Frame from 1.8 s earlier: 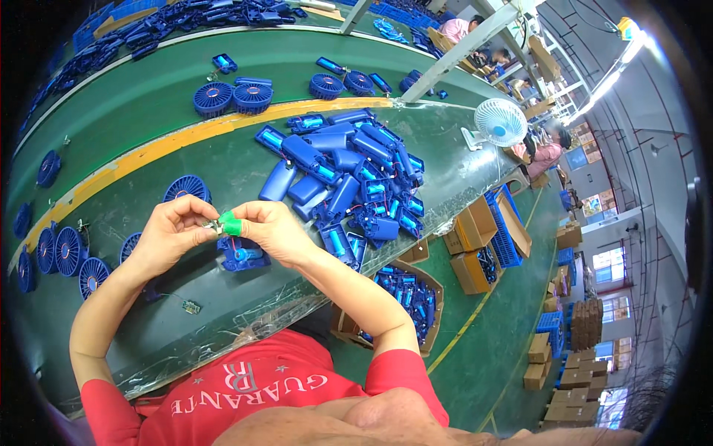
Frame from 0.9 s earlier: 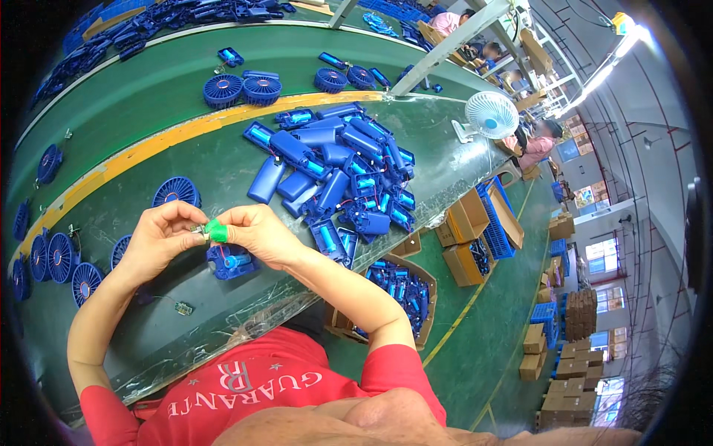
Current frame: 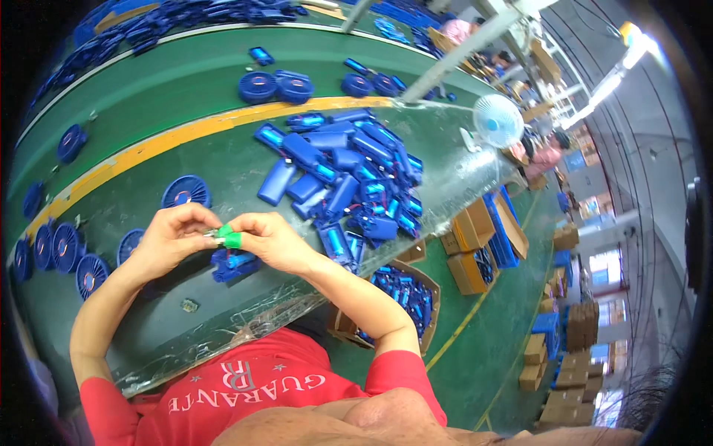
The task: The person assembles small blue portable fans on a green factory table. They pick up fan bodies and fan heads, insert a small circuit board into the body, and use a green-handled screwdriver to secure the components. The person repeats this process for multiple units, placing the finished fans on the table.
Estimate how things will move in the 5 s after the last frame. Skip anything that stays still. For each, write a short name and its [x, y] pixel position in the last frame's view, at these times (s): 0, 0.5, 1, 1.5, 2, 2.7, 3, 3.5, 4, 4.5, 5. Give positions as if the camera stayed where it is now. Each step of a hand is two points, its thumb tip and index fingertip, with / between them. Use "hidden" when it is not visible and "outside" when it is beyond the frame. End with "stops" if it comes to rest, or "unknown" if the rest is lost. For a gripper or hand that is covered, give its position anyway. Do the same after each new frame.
blue fan head with wired circuit board: [186, 194] [169, 205] [182, 226] [203, 95] stops
blue fan head with wired circuit board: [71, 143] [71, 143] [71, 143] [71, 143] [77, 134] [97, 140] [115, 156] [142, 181] [133, 191] [145, 194] hidden
blue fan body with battery: [235, 264] [241, 275] [234, 240] [165, 102] stops
blue fan body with battery: hidden hidden hidden hidden hidden hidden [285, 172] [304, 183] [257, 192] [233, 217] [222, 225]
blue fan body with battery: hidden hidden hidden hidden [229, 173] [229, 171] [251, 158] stops
left hand: [213, 242]/[216, 227] [221, 253]/[225, 238] [227, 216]/[225, 203] [163, 124]/[160, 94] [121, 121]/[115, 114] [141, 161]/[136, 148] [177, 177]/[175, 156] [200, 188]/[202, 180] [207, 190]/[213, 181] [220, 202]/[226, 190] [215, 199]/[221, 193]
right hand: [226, 238]/[221, 238] [235, 249]/[233, 252] [239, 219]/[238, 214] [278, 216]/[285, 182] [275, 200]/[264, 183] [262, 154]/[258, 152] [281, 153]/[276, 144] [330, 154]/[323, 141] [273, 171]/[263, 162] [238, 199]/[232, 187] [244, 201]/[233, 186]

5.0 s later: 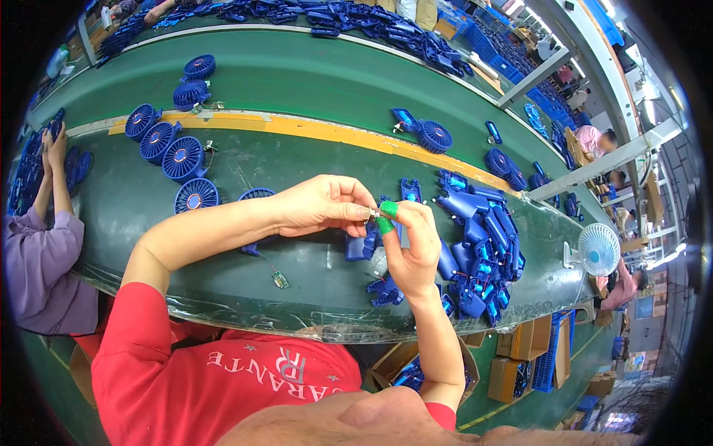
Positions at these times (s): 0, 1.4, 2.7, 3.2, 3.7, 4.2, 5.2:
blue fan head with wired circuit board: hidden [330, 239] [315, 216] [399, 135] stops
blue fan head with wired circuit board: [199, 67] [199, 67] [199, 67] [199, 67] [290, 64] [343, 96] [356, 179]
blue fan body with battery: [373, 237] [383, 236] [363, 208] [462, 133] stops
blue fan body with battery: [379, 224] [379, 224] [379, 224] [379, 224] [379, 224] [379, 224] [384, 247]
left hand: [367, 210]/[372, 208] [370, 213]/[374, 210] [375, 181]/[370, 176] [268, 102]/[271, 84] [266, 93]/[272, 88] [309, 128]/[305, 117] [364, 215]/[377, 208]
right hand: [387, 225]/[389, 209] [388, 223]/[401, 203] [393, 196]/[399, 179] [419, 209]/[425, 201] [404, 215]/[404, 210] [391, 207]/[390, 197] [379, 220]/[374, 219]

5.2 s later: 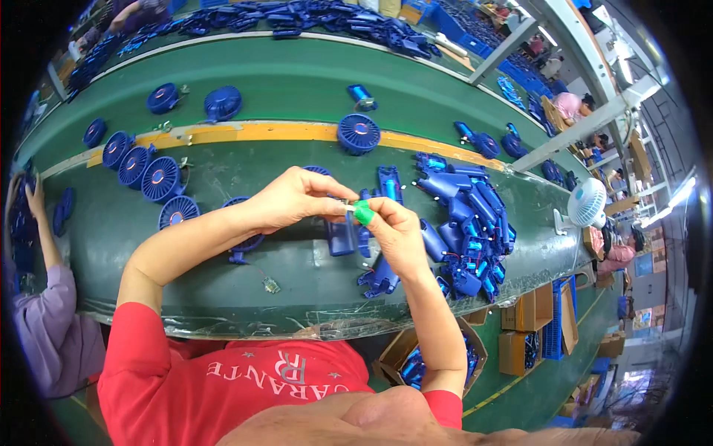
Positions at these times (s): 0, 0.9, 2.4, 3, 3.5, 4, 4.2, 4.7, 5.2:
blue fan head with wired circuit board: [315, 175] [305, 175] [341, 108] stops
blue fan head with wired circuit board: [223, 103] [223, 103] [272, 101] [292, 112] [332, 176] hidden hidden hidden hidden
blue fan body with battery: [365, 239] [357, 241] [349, 86] stops
blue fan body with battery: [389, 184] [389, 184] [389, 184] [399, 209] [368, 227] [361, 226] [356, 228] [351, 234] [349, 239]
left hand: [344, 209]/[356, 200] [340, 215]/[353, 205] [268, 116]/[262, 85] [298, 118]/[300, 120] [343, 199]/[357, 181] [348, 201]/[360, 191] [348, 203]/[358, 195] [344, 205]/[353, 198] [351, 211]/[354, 202]
right hand: [360, 212]/[355, 212] [358, 218]/[351, 217] [405, 199]/[412, 191] [412, 187]/[407, 182] [369, 206]/[363, 197] [364, 209]/[359, 200] [361, 214]/[356, 205] [357, 215]/[352, 209] [366, 215]/[357, 213]

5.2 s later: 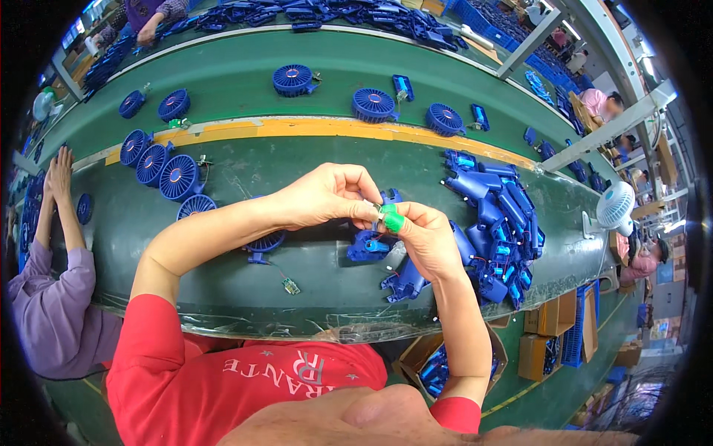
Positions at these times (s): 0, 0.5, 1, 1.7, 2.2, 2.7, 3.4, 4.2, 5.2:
blue fan head with wired circuit board: [293, 80] [293, 80] [293, 80] [334, 78] [280, 100] [279, 118] [313, 153] [334, 169] [369, 107]
blue fan body with battery: [371, 246] [381, 247] [377, 242] [414, 93] stops
blue fan body with battery: [398, 214] [398, 214] [398, 214] [398, 214] [399, 208] [407, 209] [408, 217] [385, 243] [367, 88]
left hand: [375, 213]/[378, 203] [377, 222]/[382, 209] [378, 210]/[379, 201] [338, 92]/[353, 70] [308, 115]/[317, 102] [318, 163]/[325, 150] [354, 194]/[361, 182] [367, 210]/[378, 199] [338, 93]/[332, 75]
right hand: [391, 218]/[382, 215] [394, 225]/[387, 223] [390, 212]/[384, 213] [402, 219]/[402, 197] [397, 218]/[412, 192] [422, 218]/[420, 204] [408, 196]/[404, 193] [382, 215]/[379, 212] [452, 193]/[453, 170]

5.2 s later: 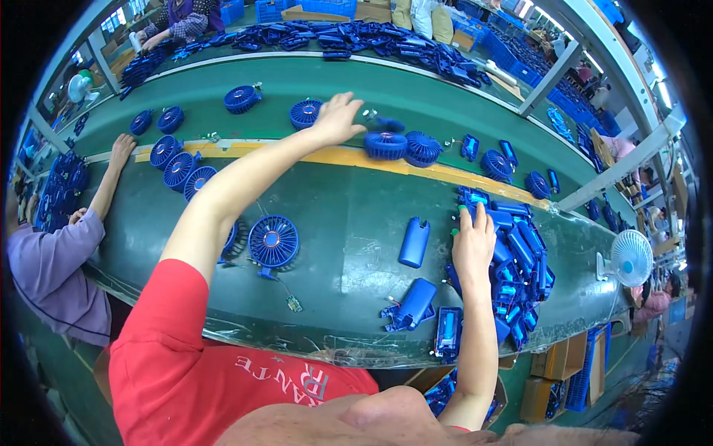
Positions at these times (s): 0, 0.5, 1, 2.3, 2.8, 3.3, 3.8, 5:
blue fan head with wired circuit board: [308, 114] [280, 121] [303, 132] [319, 176] [317, 175] [317, 168] [338, 187] [400, 139]
blue fan head with wired circuit board: [241, 98] [241, 98] [241, 98] [241, 98] [241, 98] [241, 98] [241, 98] [348, 101]
blue fan body with battery: hidden [435, 218] [407, 230] [390, 245] [381, 243] [371, 240] [372, 256] [440, 129]
left hand: [363, 125]/[359, 107] [311, 128]/[316, 113] [336, 166]/[336, 153] [380, 218]/[382, 206] [376, 216]/[379, 209] [368, 211]/[378, 206] [362, 226]/[372, 221] [360, 121]/[363, 101]
right hand: [465, 231]/[468, 209] [440, 223]/[445, 210] [418, 211]/[422, 200] [398, 216]/[396, 219] [379, 213]/[377, 213] [383, 218]/[376, 216] [378, 235]/[372, 233] [405, 262]/[422, 224]

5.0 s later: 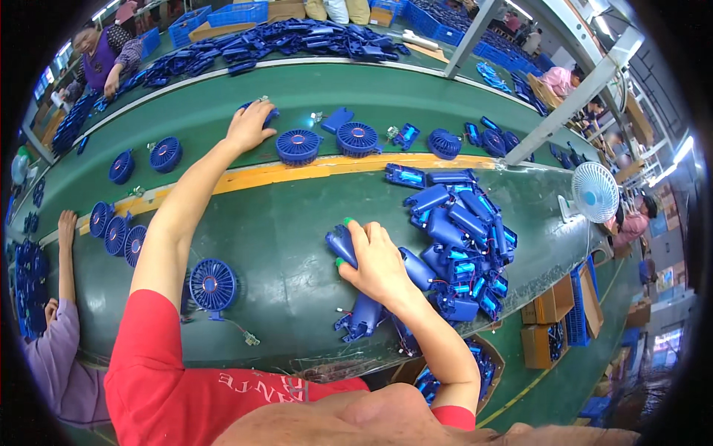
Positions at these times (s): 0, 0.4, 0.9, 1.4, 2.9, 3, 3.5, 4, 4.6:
blue fan head with wired circuit board: [256, 113] [207, 140] [229, 162] [245, 183] [252, 206] [253, 205] [260, 200] [237, 178] [339, 129]
blue fan body with battery: [343, 245] [349, 236] [347, 221] [330, 236] [310, 251] [311, 251] [312, 241] [295, 178] [312, 113]
left hand: [272, 130]/[270, 109] [239, 144]/[241, 125] [264, 184]/[264, 180] [285, 217]/[287, 199] [292, 235]/[297, 227] [294, 236]/[298, 227] [303, 225]/[302, 217] [296, 162]/[291, 162] [300, 141]/[302, 113]
right hand: [347, 265]/[353, 223] [363, 240]/[360, 218] [349, 226]/[353, 207] [327, 221]/[322, 211] [306, 233]/[306, 234] [305, 233]/[307, 233] [337, 216]/[334, 206] [391, 352]/[399, 308] [349, 290]/[344, 268]

